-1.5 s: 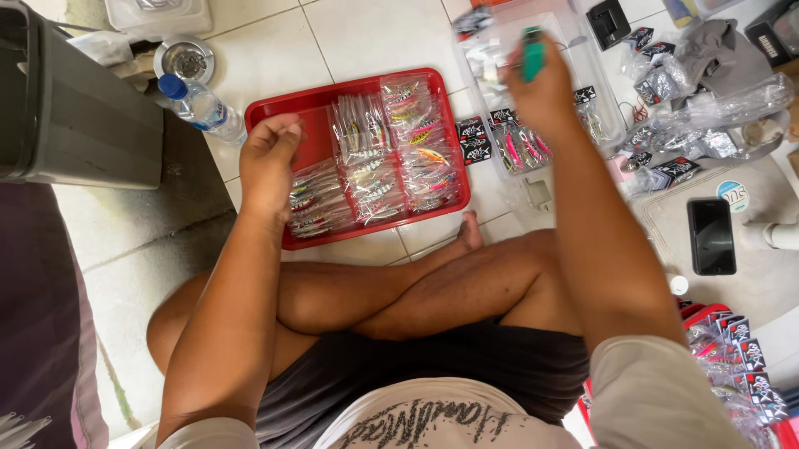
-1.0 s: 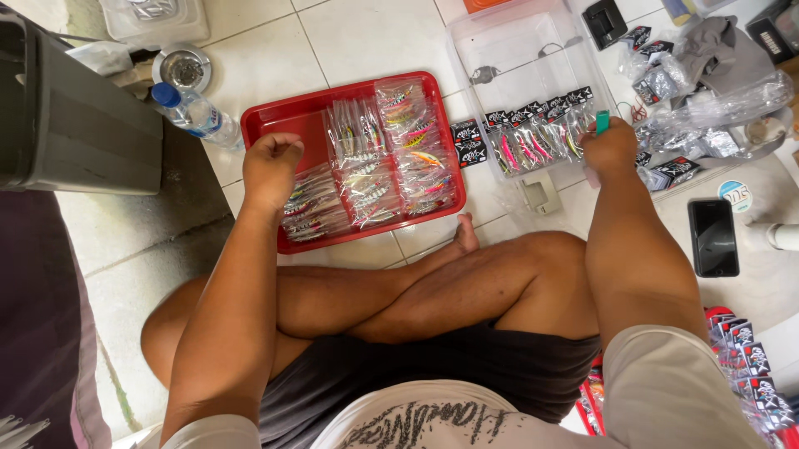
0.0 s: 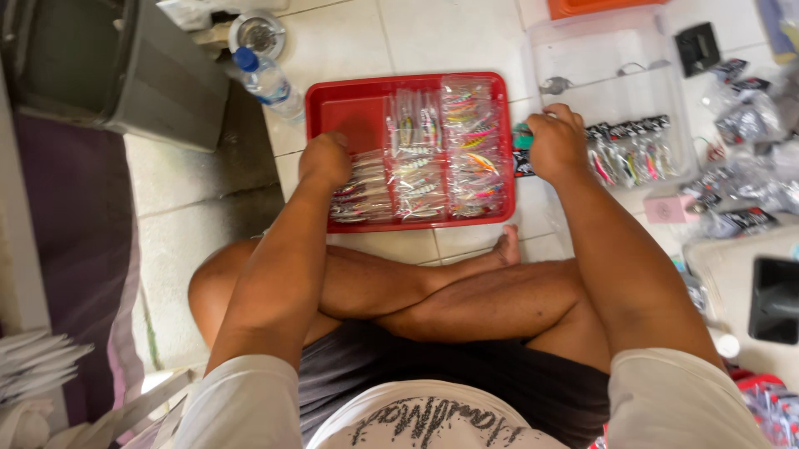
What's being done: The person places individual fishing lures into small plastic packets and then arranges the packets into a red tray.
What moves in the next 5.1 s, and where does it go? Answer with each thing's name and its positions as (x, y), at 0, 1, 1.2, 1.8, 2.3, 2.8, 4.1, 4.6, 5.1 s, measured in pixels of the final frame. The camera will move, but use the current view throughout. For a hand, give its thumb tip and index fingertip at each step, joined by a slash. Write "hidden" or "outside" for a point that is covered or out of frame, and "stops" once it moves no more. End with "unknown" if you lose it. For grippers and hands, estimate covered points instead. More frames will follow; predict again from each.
green stapler: (523, 136) (622, 106) (587, 132) (524, 149) (463, 178) (463, 163) (468, 150) stops
clear packet with pink lure: hidden hidden (355, 198) (386, 185) (407, 208) (411, 208) (425, 183) stops
black header card: hidden (551, 95) (534, 121) (477, 149) (436, 178) (438, 172) (439, 164) stops
left hand: (346, 157)/(347, 150) (358, 200)/(361, 205) (367, 210)/(369, 212) (394, 171)/(403, 167) (411, 184)/(443, 210) (427, 180)/(451, 199) (437, 183)/(439, 183) stops
right hand: (536, 133)/(529, 133) (564, 84)/(592, 98) (541, 118)/(561, 129) (483, 149)/(501, 156) (438, 175)/(447, 178) (444, 183)/(455, 173) (446, 170)/(454, 161) stops

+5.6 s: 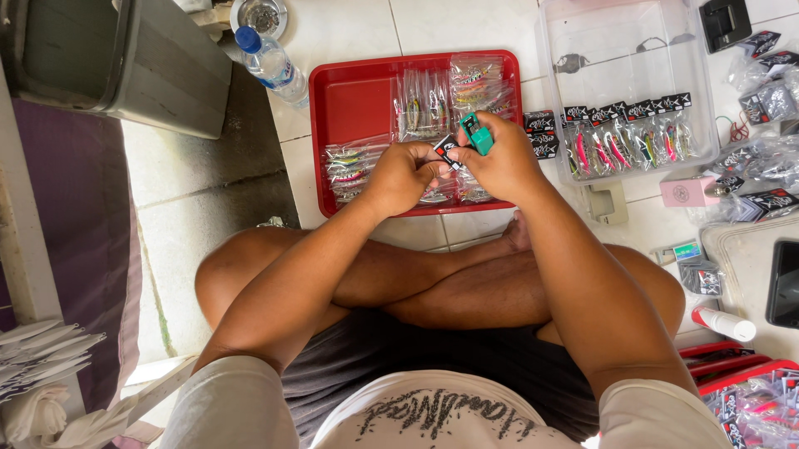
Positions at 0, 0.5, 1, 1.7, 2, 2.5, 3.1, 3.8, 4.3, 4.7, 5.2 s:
green stapler: (477, 133) (476, 134) (476, 135) (470, 134) (451, 155) (445, 174) (442, 175) (456, 145) (608, 112) (593, 125) (549, 116)
clear packet with pink lure: (433, 171) (433, 172) (434, 173) (424, 169) (410, 163) hidden hidden (408, 146) (590, 129) (577, 137) hidden
black header card: (448, 151) (448, 151) (447, 152) (439, 157) (423, 159) (429, 166) (426, 169) (409, 115) (588, 96) (573, 112) hidden
left hand: (443, 168)/(445, 171) (442, 167)/(446, 171) (443, 168)/(446, 172) (427, 158)/(437, 157) (410, 154)/(417, 155) (417, 163)/(419, 172) (421, 192)/(419, 182) (423, 125)/(419, 120) (363, 101)/(362, 96) (366, 112)/(361, 107) (358, 135)/(354, 126)
right hand: (454, 156)/(462, 146) (454, 155)/(461, 147) (454, 156)/(462, 148) (444, 155)/(454, 150) (447, 167)/(451, 144) (433, 194)/(441, 171) (429, 200)/(432, 173) (421, 165)/(436, 153) (605, 137)/(610, 125) (590, 156)/(600, 142) (553, 130)/(556, 112)

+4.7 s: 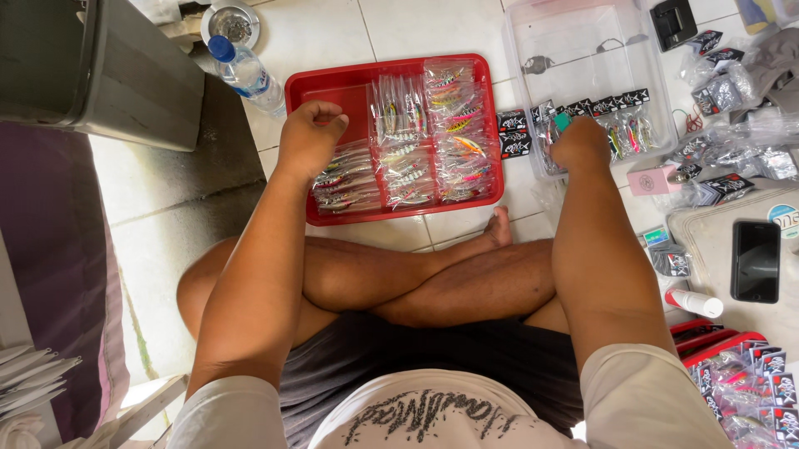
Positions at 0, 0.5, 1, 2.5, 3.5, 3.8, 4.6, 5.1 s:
green stapler: (562, 122) (521, 116) (527, 102) (465, 128) (465, 130) (465, 129) (461, 125) (458, 122)
clear packet with blue and yellow lure: hidden hidden (346, 161) (394, 190) (394, 192) (395, 191) (398, 192) (408, 165)
black header card: hidden hidden (511, 112) (423, 142) (426, 145) (427, 145) (425, 145) (422, 140)
left hand: (344, 117)/(339, 112) (338, 141)/(333, 132) (340, 156)/(343, 143) (424, 171)/(447, 180) (428, 171)/(437, 176) (429, 170)/(436, 178) (426, 177)/(433, 171) (421, 145)/(425, 144)
right hand: (562, 152)/(569, 138) (525, 128)/(527, 111) (526, 112)/(525, 102) (431, 145)/(449, 139) (426, 153)/(442, 144) (430, 150)/(444, 142) (439, 151)/(446, 139) (434, 145)/(442, 136)

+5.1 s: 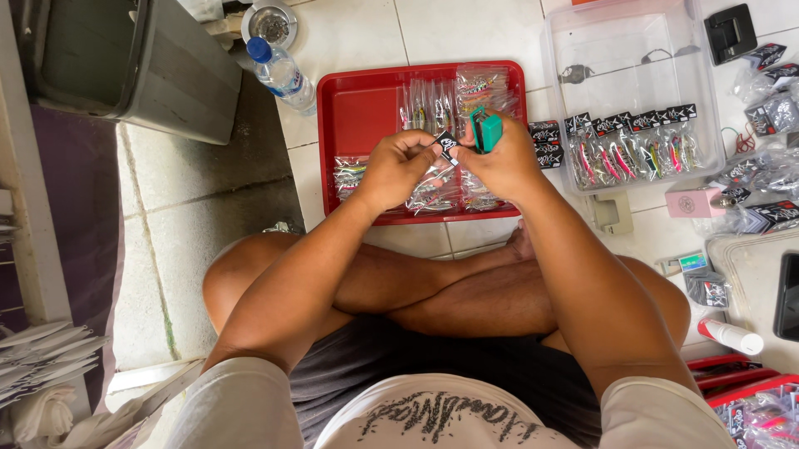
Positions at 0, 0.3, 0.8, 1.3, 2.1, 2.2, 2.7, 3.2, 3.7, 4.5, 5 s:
green stapler: (486, 130) (469, 143) (452, 172) (450, 174) (459, 151) (461, 141) (633, 63) (639, 130) (629, 136) (545, 129) (594, 95)
clear packet with blue and yellow lure: (431, 171) (421, 161) hidden hidden (405, 147) (401, 151) (580, 69) (615, 142) (613, 147) hidden hidden
black header card: (447, 146) (437, 150) (438, 163) (439, 165) (411, 136) (399, 120) (568, 23) (608, 116) (610, 121) hidden hidden
clear packet with silvery lure: hidden hidden hidden hidden hidden hidden hidden hidden hidden (375, 166) (368, 128)
left hand: (446, 151)/(450, 150) (426, 153)/(434, 154) (422, 164)/(430, 168) (423, 166)/(428, 171) (414, 150)/(413, 139) (411, 127)/(408, 122) (382, 103)/(389, 91) (371, 110)/(371, 102) (358, 104)/(359, 97) (361, 160)/(371, 153) (356, 132)/(359, 131)
right hand: (459, 152)/(468, 143) (460, 154)/(466, 131) (440, 195)/(448, 163) (433, 199)/(445, 173) (438, 177)/(446, 146) (427, 173)/(440, 147) (587, 74)/(610, 66) (626, 147)/(631, 144) (626, 157)/(641, 145) (562, 127)/(549, 126) (567, 96)/(578, 102)

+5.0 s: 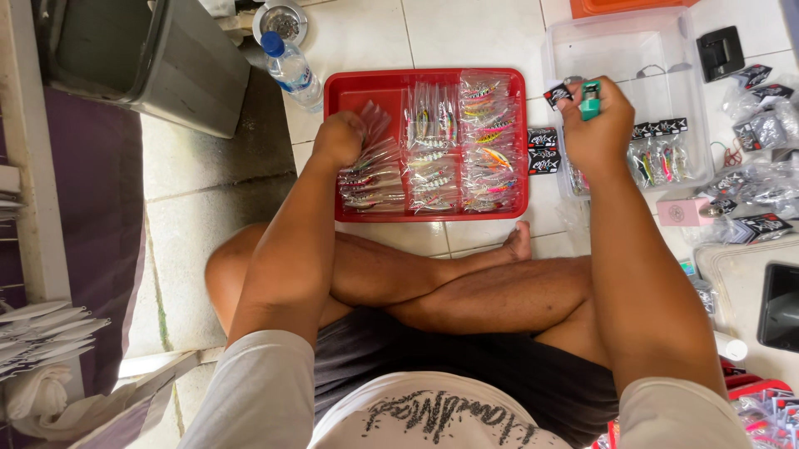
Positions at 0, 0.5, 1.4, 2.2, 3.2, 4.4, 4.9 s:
green stapler: (589, 101) (567, 129) (486, 153) (487, 153) (486, 135) (455, 174) (438, 177)
clear packet with silvery lure: (371, 126) (412, 138) (429, 190) (429, 191) (432, 155) hidden hidden
black header card: (558, 94) (526, 113) (452, 154) (453, 155) (448, 140) (444, 163) (430, 170)
left hand: (359, 128)/(362, 128) (423, 129)/(436, 127) (456, 174)/(464, 184) (458, 172)/(460, 186) (439, 143)/(443, 143) (430, 162)/(431, 168) (423, 185)/(423, 175)
right hand: (564, 102)/(574, 107) (528, 123)/(547, 132) (467, 160)/(477, 160) (470, 160)/(477, 161) (458, 149)/(470, 143) (441, 194)/(459, 182) (427, 195)/(439, 177)

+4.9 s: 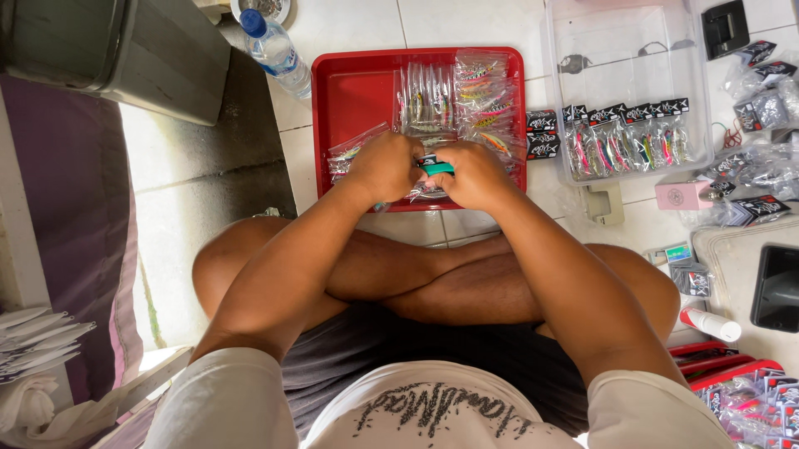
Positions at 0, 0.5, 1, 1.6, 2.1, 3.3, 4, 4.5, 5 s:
green stapler: (436, 167) (457, 138) (646, 104) (602, 129) (539, 122) (560, 116) (514, 122) (498, 132) (498, 132)
clear packet with silvery lure: hidden (420, 139) (625, 108) (589, 142) hidden hidden hidden hidden hidden
black header card: (427, 160) (414, 105) (619, 73) (587, 117) hidden hidden hidden hidden hidden
clear packet with blue lure: hidden hidden hidden hidden hidden (370, 96) (434, 173) (427, 183) (428, 184)
black header card: hidden hidden hidden hidden hidden (516, 104) (468, 126) (457, 138) (460, 139)
left hand: (421, 176)/(420, 165) (429, 114)/(428, 108) (353, 72)/(360, 66) (343, 78)/(347, 70) (362, 133)/(363, 123) (359, 75)/(378, 74) (456, 144)/(473, 169) (453, 167)/(469, 181) (453, 167)/(470, 180)
right hand: (424, 187)/(437, 167) (426, 155)/(444, 142) (642, 118)/(650, 112) (614, 156)/(615, 147) (559, 122)/(546, 117) (517, 114)/(540, 125) (478, 130)/(497, 131) (474, 146)/(486, 144) (476, 145)/(486, 143)

